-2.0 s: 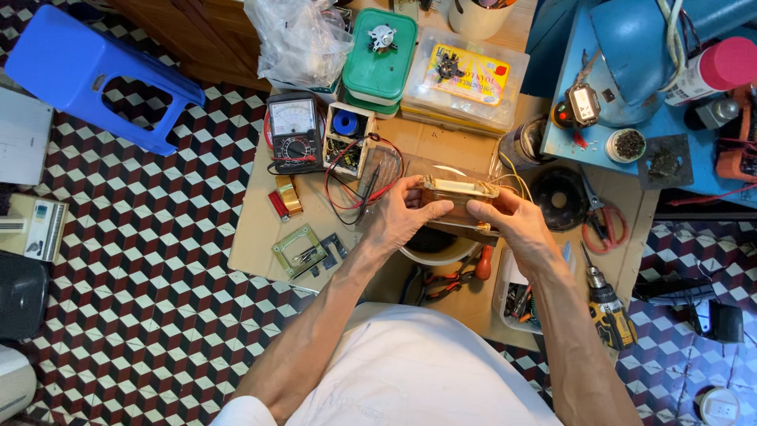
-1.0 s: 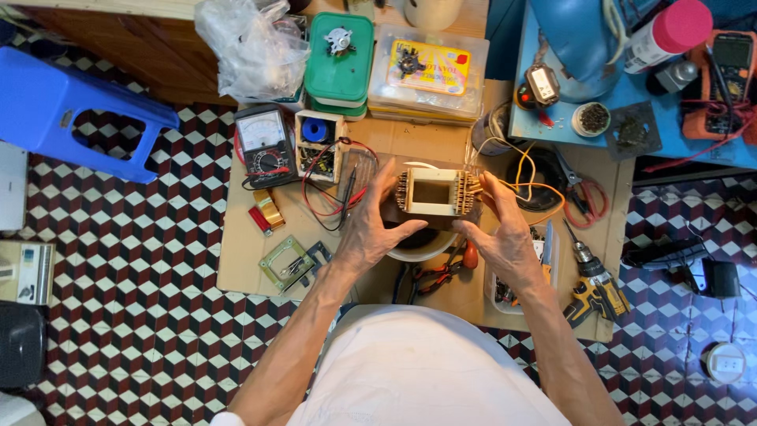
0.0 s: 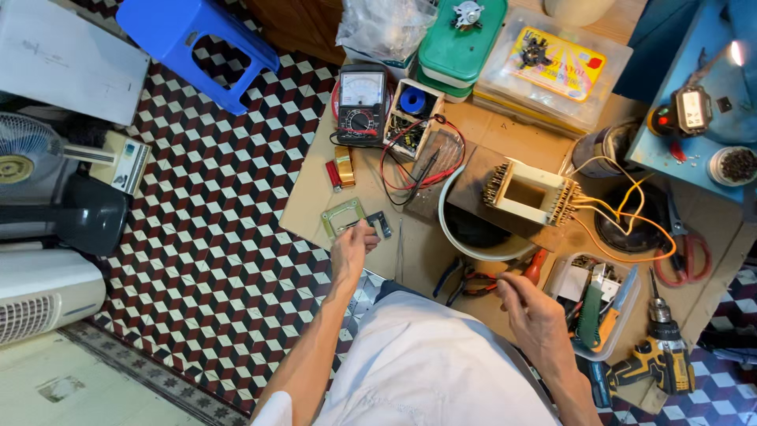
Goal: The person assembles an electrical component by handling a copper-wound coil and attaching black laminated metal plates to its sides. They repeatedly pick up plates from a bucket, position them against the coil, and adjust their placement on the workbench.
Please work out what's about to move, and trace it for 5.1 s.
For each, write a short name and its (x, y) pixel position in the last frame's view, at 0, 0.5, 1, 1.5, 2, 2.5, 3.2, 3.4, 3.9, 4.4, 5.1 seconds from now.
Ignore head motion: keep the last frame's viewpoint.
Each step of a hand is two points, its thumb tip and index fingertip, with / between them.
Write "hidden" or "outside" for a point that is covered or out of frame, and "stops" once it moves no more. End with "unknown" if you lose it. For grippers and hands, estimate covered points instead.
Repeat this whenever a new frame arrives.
black multimeter probe: (423, 173) (423, 173) (406, 180) (514, 253) (582, 266) (591, 283) (578, 264) (584, 251) (607, 242) (603, 238) (595, 241)
red multimeter probe: (436, 179) (436, 179) (414, 177) (660, 321) (716, 276) outside (638, 219) (651, 237) (700, 295) (735, 328) outside
left hand: (363, 221)/(374, 231) (424, 189)/(416, 178) (405, 202)/(397, 197) (492, 289)/(502, 261) (571, 285)/(572, 284) (589, 303)/(589, 297) (587, 274)/(584, 288) (595, 256)/(589, 270) (629, 242)/(629, 257) (621, 243)/(619, 256) (613, 245)/(606, 261)
right hand: (500, 289)/(501, 276) (470, 300)/(473, 289) (439, 245)/(434, 240) (630, 322)/(628, 301) (685, 260)/(664, 257) (754, 282)/(744, 272) (615, 201)/(601, 206) (633, 217)/(619, 222) (693, 269)/(682, 267) (723, 299)/(697, 278) outside

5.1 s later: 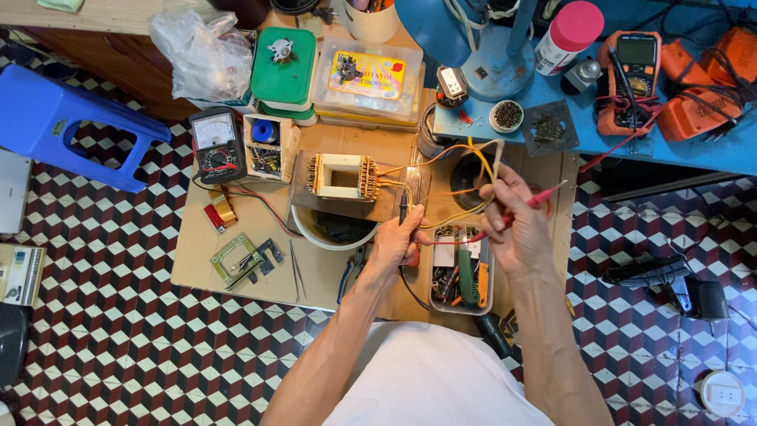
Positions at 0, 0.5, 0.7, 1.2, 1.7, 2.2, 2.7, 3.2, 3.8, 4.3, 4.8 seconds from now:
black multimeter probe: (403, 208) (408, 214) (405, 221) (370, 247) (354, 261) hidden hidden hidden hidden hidden hidden
red multimeter probe: (531, 204) (543, 248) (539, 273) (461, 282) (445, 287) (446, 284) (439, 282) (442, 250) (422, 255) (422, 259) (460, 212)
left hand: (416, 207)/(426, 224) (423, 211)/(427, 229) (415, 220)/(406, 219) (369, 239)/(378, 221) (351, 237)/(365, 226) (352, 233)/(367, 234) (391, 250)/(404, 258) (385, 255)/(400, 262) (389, 260)/(398, 264) (383, 262)/(390, 267) (378, 257)/(389, 261)
right hand: (498, 185)/(494, 170) (527, 218)/(515, 211) (510, 245)/(504, 244) (425, 271)/(422, 268) (410, 281)/(410, 279) (412, 279)/(409, 277) (413, 283)/(410, 267) (444, 226)/(430, 211) (425, 240)/(411, 232) (417, 239)/(403, 229) (457, 186)/(448, 174)

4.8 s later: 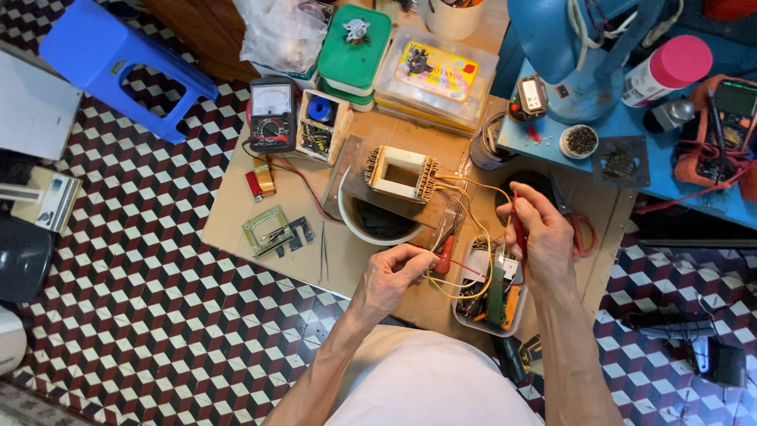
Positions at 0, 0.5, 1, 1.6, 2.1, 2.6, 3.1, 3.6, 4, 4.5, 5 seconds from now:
black multimeter probe: hidden hidden hidden hidden (450, 257) (439, 255) (439, 258) (441, 255) (443, 252) (445, 248) (370, 236)
red multimeter probe: (518, 227) (539, 245) (486, 229) (573, 279) (535, 279) (497, 282) (500, 285) (498, 279) (498, 279) (547, 289) (527, 295)
left hand: (428, 258)/(437, 264) (426, 252)/(431, 256) (420, 263)/(427, 271) (492, 242)/(499, 246) (462, 240)/(470, 245) (441, 240)/(451, 245) (440, 242)/(449, 247) (436, 239)/(445, 244) (436, 244)/(446, 250) (456, 250)/(462, 246) (294, 236)/(305, 233)
right hand: (521, 201)/(512, 186) (546, 218)/(535, 208) (477, 207)/(464, 217) (547, 253)/(542, 245) (571, 246)/(537, 225) (512, 256)/(485, 246) (509, 256)/(494, 241) (506, 251)/(493, 235) (506, 252)/(493, 239) (566, 256)/(568, 238) (532, 256)/(547, 244)

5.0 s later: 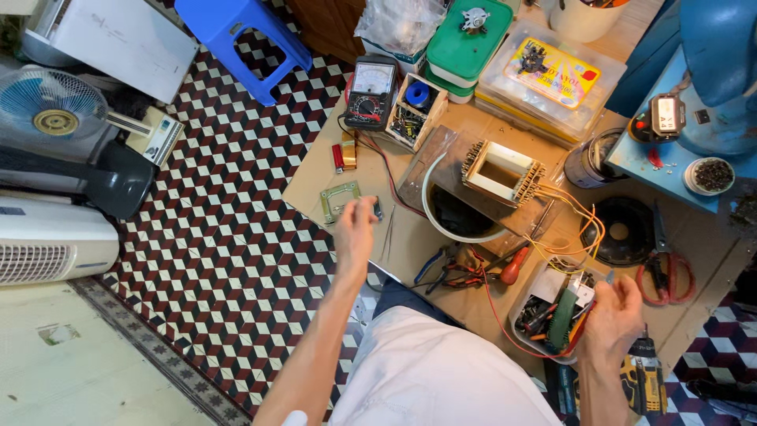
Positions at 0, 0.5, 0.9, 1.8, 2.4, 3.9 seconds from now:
copper-wound coil on cream bobbin with lead wires: (502, 174) (496, 181) (501, 187) (600, 210) (582, 215) (542, 223)
black multimeter probe: (433, 222) (372, 199) stops
left hand: (365, 202)/(375, 201) (410, 169)/(409, 150) (467, 177)/(478, 166) (557, 178)/(578, 154) (553, 174)/(570, 166) (531, 176)/(525, 182)
right hand: (603, 281)/(622, 273) (483, 209)/(526, 146) (478, 205)/(510, 151) (555, 220)/(613, 201) (540, 229)/(622, 201) (520, 242)/(579, 194)

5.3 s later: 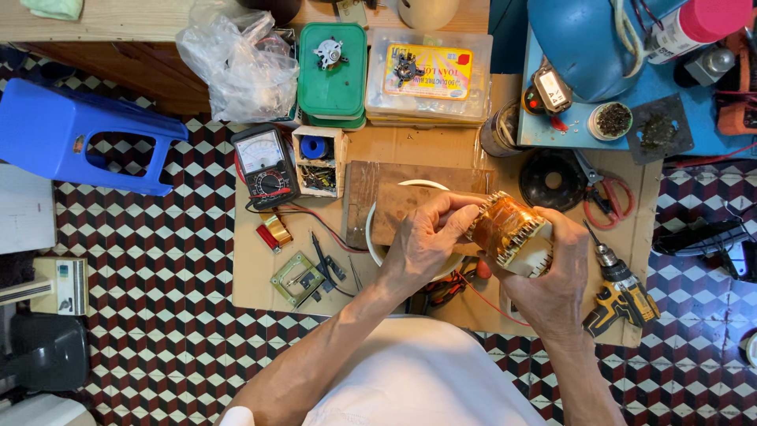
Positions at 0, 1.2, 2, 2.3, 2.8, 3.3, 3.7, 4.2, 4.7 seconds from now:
copper-wound coil on cream bobbin with lead wires: (511, 234) (499, 239) (516, 231) (516, 232) (496, 236) (486, 235) (487, 236) (491, 237) (483, 237)
left hand: (470, 212)/(480, 205) (470, 208)/(462, 200) (469, 214)/(480, 210) (473, 223)/(481, 217) (456, 220)/(457, 223) (443, 211)/(454, 221) (435, 213)/(453, 221) (463, 242)/(463, 224) (456, 239)/(456, 223)
right hand: (481, 258)/(539, 212) (476, 265)/(520, 217) (484, 257)/(537, 215) (483, 256)/(543, 217) (468, 264)/(519, 220) (461, 261)/(512, 215) (464, 260)/(499, 220) (463, 261)/(511, 220) (463, 260)/(509, 217)

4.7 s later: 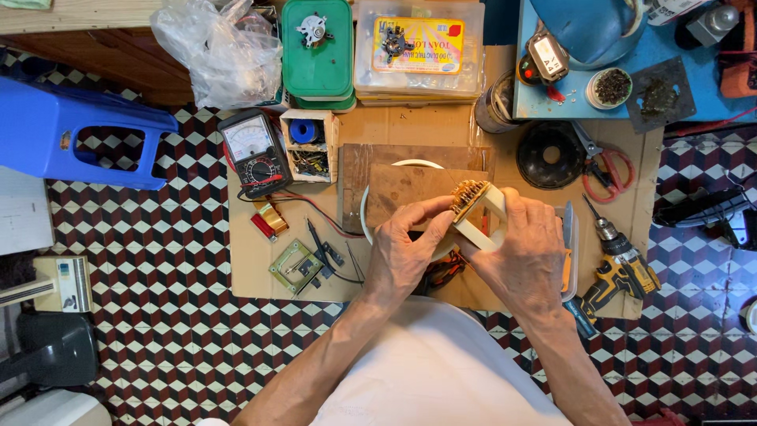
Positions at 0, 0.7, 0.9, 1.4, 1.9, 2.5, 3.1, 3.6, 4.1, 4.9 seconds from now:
copper-wound coil on cream bobbin with lead wires: (478, 214) (464, 208) (463, 208) (466, 209) (452, 210) (538, 250) (515, 257) (540, 267) (565, 272) (619, 290)
flat brown rectangular board: (420, 189) (420, 189) (420, 189) (420, 189) (420, 189) (411, 202) (421, 211) (407, 192) (343, 173) (301, 177)
left hand: (449, 218)/(449, 201) (438, 206)/(439, 206) (438, 207)/(438, 208) (442, 213)/(448, 199) (426, 211)/(430, 200) (385, 210)/(379, 184) (419, 245)/(422, 186) (401, 234)/(384, 153) (371, 201)/(319, 137) (341, 203)/(274, 161)
right hand: (459, 239)/(504, 192) (452, 238)/(487, 186) (451, 237)/(486, 184) (450, 237)/(488, 184) (444, 241)/(469, 185) (553, 253)/(548, 227) (502, 258)/(520, 230) (546, 272)/(544, 246) (615, 284)/(587, 250) (615, 299)/(624, 267)

